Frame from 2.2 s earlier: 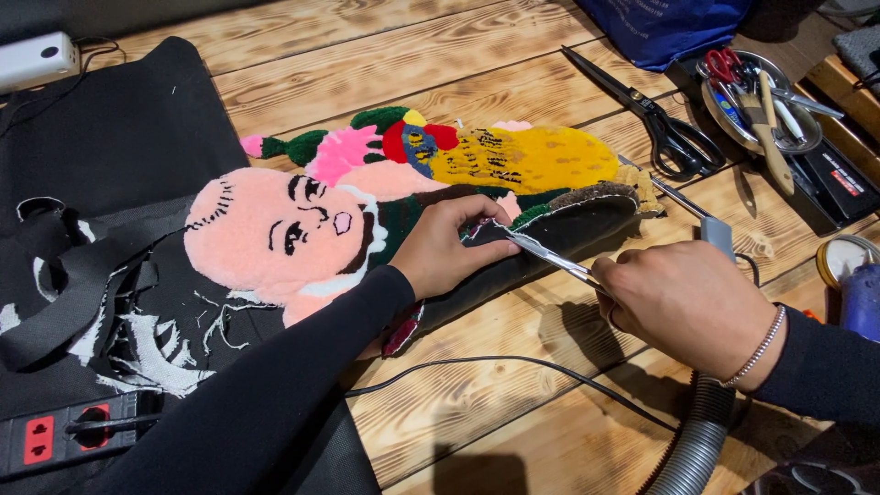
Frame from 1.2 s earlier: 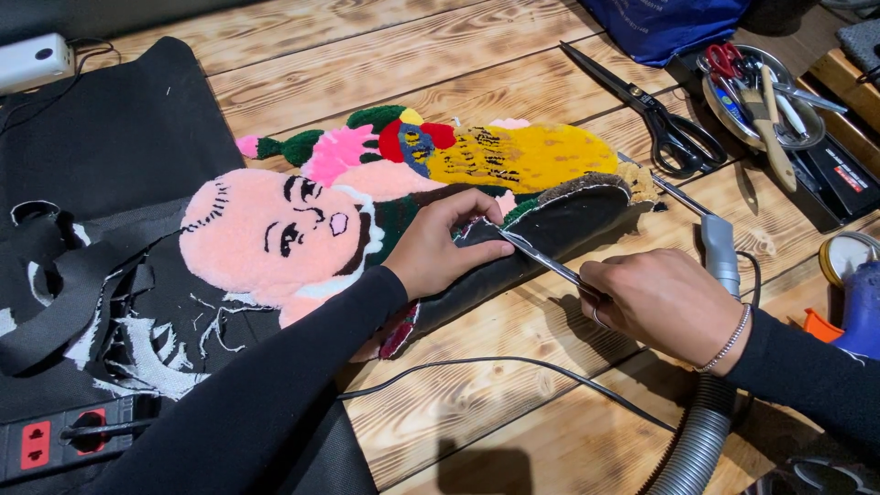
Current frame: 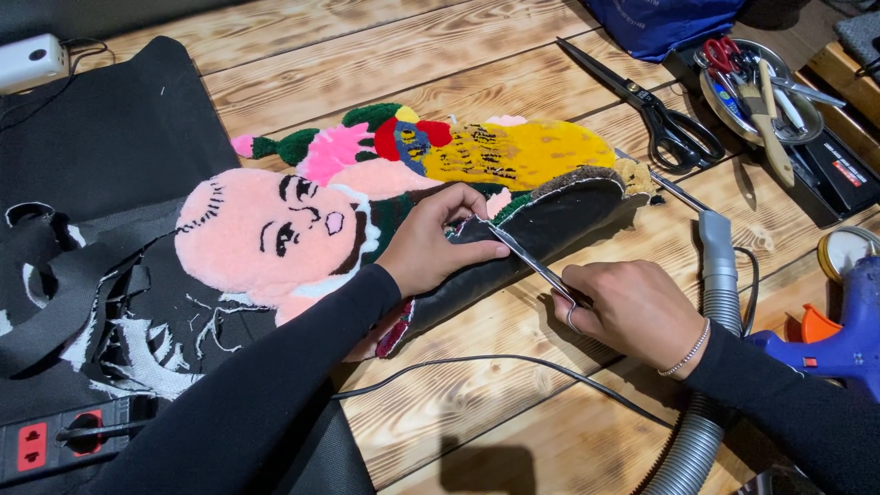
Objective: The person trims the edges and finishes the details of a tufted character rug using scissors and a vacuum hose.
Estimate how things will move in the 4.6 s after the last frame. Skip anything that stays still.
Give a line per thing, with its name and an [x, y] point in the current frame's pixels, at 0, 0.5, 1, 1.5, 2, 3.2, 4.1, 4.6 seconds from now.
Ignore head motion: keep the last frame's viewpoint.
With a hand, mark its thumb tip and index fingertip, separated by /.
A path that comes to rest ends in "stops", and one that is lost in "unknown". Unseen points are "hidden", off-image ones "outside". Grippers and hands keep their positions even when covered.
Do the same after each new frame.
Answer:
left hand: [503, 255]/[484, 223] [507, 260]/[486, 224] [490, 250]/[484, 223] [477, 237]/[480, 228] [473, 232]/[480, 225] [477, 239]/[484, 230] [486, 244]/[493, 234] [484, 244]/[489, 233]

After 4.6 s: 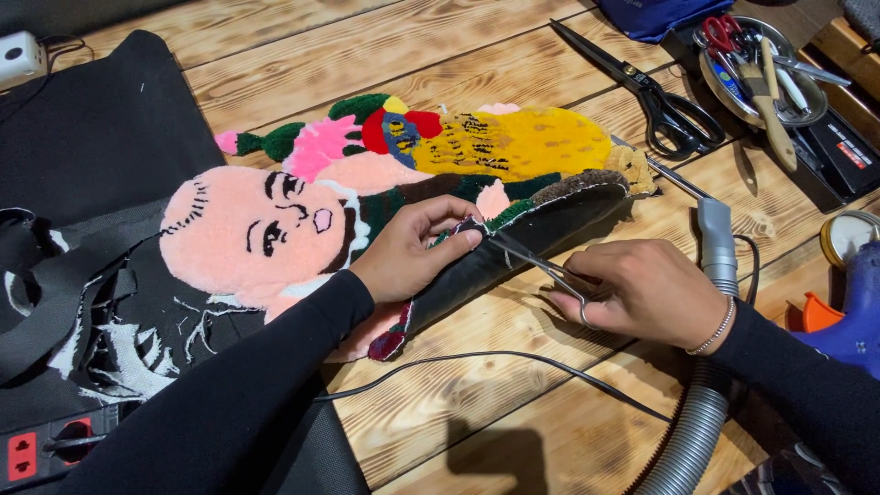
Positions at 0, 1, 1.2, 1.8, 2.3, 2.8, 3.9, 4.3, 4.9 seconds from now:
long silver scissors: [536, 261] [500, 202] [499, 201] [297, 140] [84, 216] [472, 165] [469, 161] [453, 204] [581, 149]
tufted child-and-rooster rug: [382, 208] [380, 212] [380, 212] [381, 226] [391, 221] [380, 211] [371, 213] [370, 212] [405, 221]
left hand: [476, 240]/[481, 229] [480, 235]/[486, 220] [482, 237]/[486, 214] [493, 260]/[498, 244] [486, 249]/[477, 238] [486, 233]/[483, 226] [475, 234]/[481, 231] [477, 238]/[473, 224] [525, 363]/[524, 321]
right hand: [558, 306]/[583, 288] [495, 243]/[494, 206] [499, 239]/[497, 215] [311, 223]/[325, 219] [133, 276]/[174, 275] [491, 224]/[501, 199] [484, 200]/[512, 184] [487, 227]/[512, 198] [589, 214]/[604, 208]

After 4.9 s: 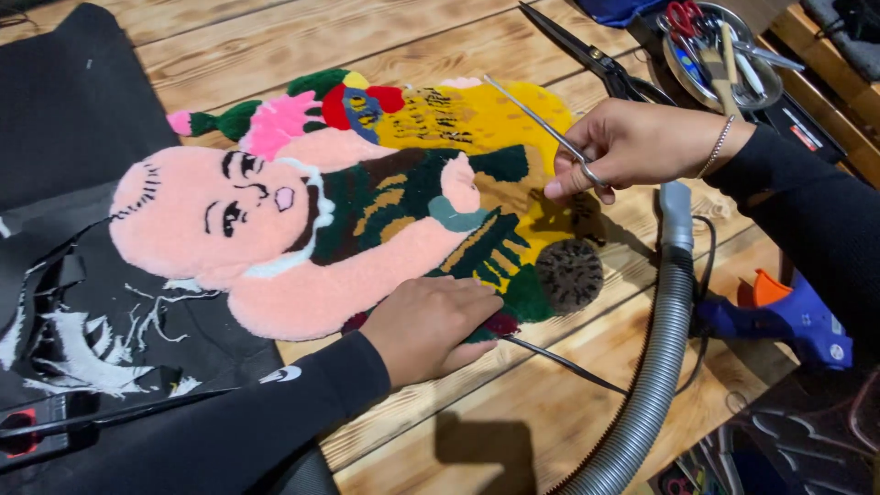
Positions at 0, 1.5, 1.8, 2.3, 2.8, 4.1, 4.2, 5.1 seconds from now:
long silver scissors: [553, 133] [610, 128] [617, 143] [606, 150] [634, 150] [579, 245] [568, 251] [536, 242]
tufted child-and-rooster rug: [371, 203] [395, 195] [404, 194] [394, 193] [386, 192] [388, 204] stops
left hand: [491, 350]/[492, 307] [584, 298]/[582, 260] [599, 302]/[598, 265] [576, 259]/[569, 255] [575, 248]/[566, 245] [472, 330]/[475, 292] [467, 320]/[469, 282] [477, 314]/[477, 285]
right hand: [559, 200]/[575, 195] [598, 185]/[599, 188] [601, 193]/[596, 204] [618, 198]/[605, 187] [645, 200]/[619, 195] [607, 305]/[593, 285] [587, 313]/[581, 290] [558, 296]/[550, 263]

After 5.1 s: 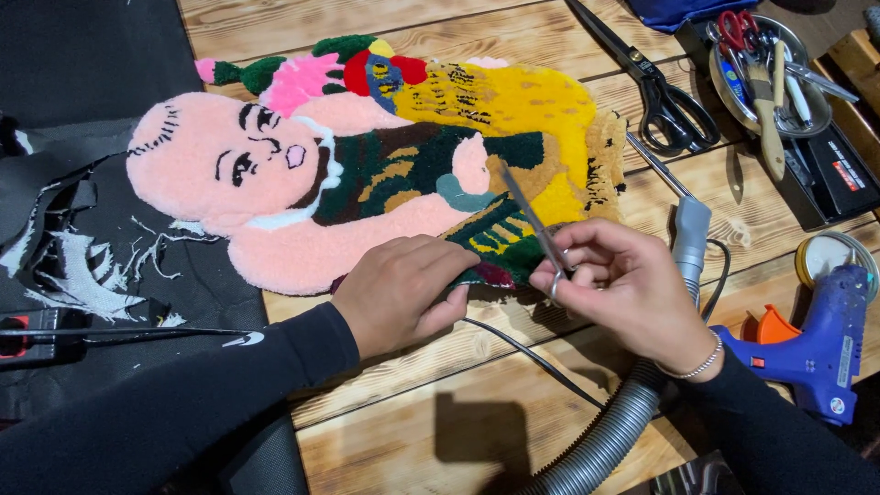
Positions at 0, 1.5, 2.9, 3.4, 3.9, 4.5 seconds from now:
long silver scissors: [536, 228] [602, 241] [616, 227] [598, 229] [592, 226] [609, 238]
tufted child-and-rooster rug: [392, 168] [419, 152] [425, 163] [429, 159] [427, 156] [430, 149]
left hand: [464, 291]/[468, 263] [493, 284]/[486, 256] [523, 174]/[516, 136] [517, 178]/[512, 143] [517, 183]/[518, 152] [516, 191]/[520, 163]
right hand: [550, 286]/[547, 252] [634, 293]/[646, 256] [647, 286]/[668, 267] [640, 302]/[662, 271] [643, 289]/[672, 264] [648, 296]/[643, 280]

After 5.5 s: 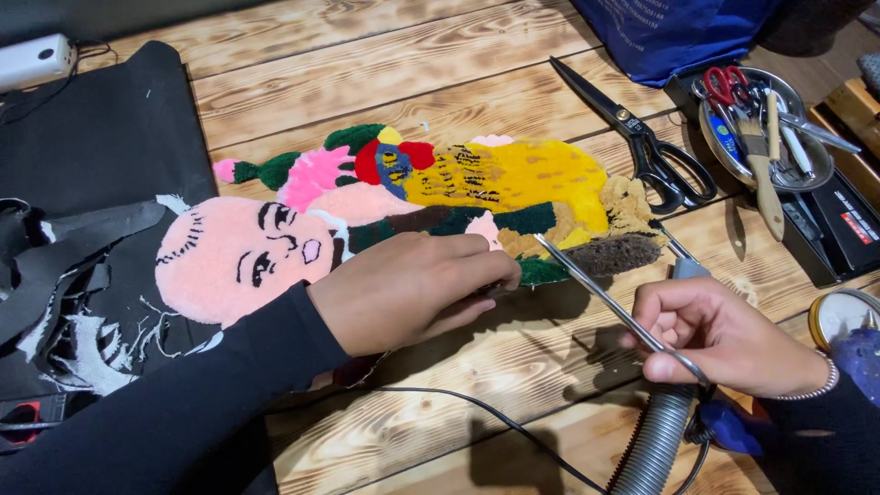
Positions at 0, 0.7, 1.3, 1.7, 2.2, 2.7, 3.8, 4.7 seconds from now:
long silver scissors: [612, 304] [591, 330] [586, 296] [593, 296] [596, 297] [592, 298] [597, 126] [571, 341]
tufted child-and-rooster rug: [401, 234] [408, 239] [409, 237] [417, 236] [421, 237] [417, 238] [442, 213] [424, 198]
left hand: [491, 309]/[506, 285] [485, 291]/[488, 260] [493, 298]/[489, 271] [495, 320]/[496, 298] [475, 326]/[491, 304] [473, 329]/[486, 309] [521, 283]/[531, 266] [526, 278]/[518, 264]
right hand: [649, 368]/[649, 347] [642, 390]/[655, 358] [684, 351]/[691, 320] [725, 329]/[684, 296] [706, 310]/[677, 292] [692, 293]/[690, 291] [567, 196]/[568, 187] [588, 388]/[594, 411]

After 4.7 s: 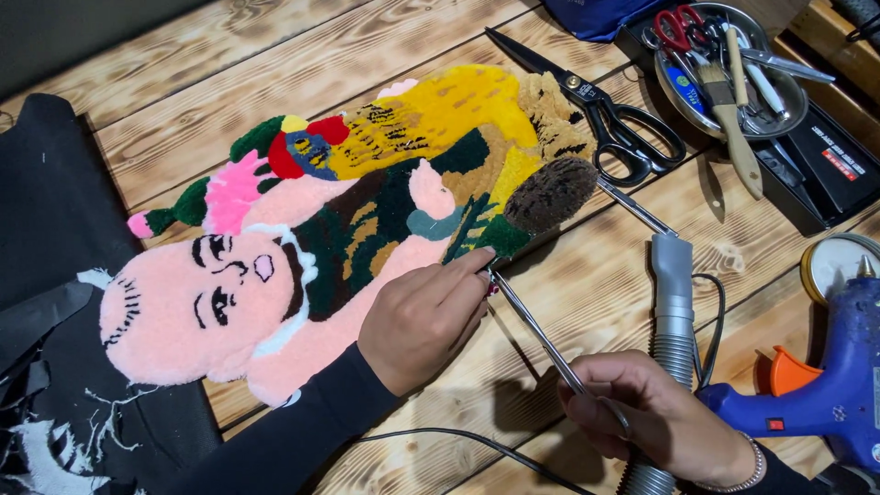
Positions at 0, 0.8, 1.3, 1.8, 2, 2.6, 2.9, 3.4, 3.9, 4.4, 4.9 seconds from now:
long silver scissors: [553, 352] [549, 369] [550, 370] [556, 361] [562, 366] [564, 366] [567, 363] [566, 358] [568, 352] [570, 361] [575, 362]
left hand: [488, 300]/[476, 286] [490, 305]/[478, 294] [487, 304]/[476, 296] [481, 307]/[479, 298] [486, 306]/[479, 298] [485, 307]/[480, 299] [485, 307]/[480, 301] [487, 306]/[485, 298] [486, 309]/[484, 301] stops
right hand: [576, 405]/[587, 428] [557, 419]/[570, 439] [574, 417]/[562, 388] [571, 410]/[580, 431] [583, 425]/[573, 420] [582, 421]/[585, 437] [585, 414]/[601, 441] [588, 396]/[591, 433] [608, 390]/[595, 429] [596, 410]/[584, 426] [616, 402]/[621, 442]

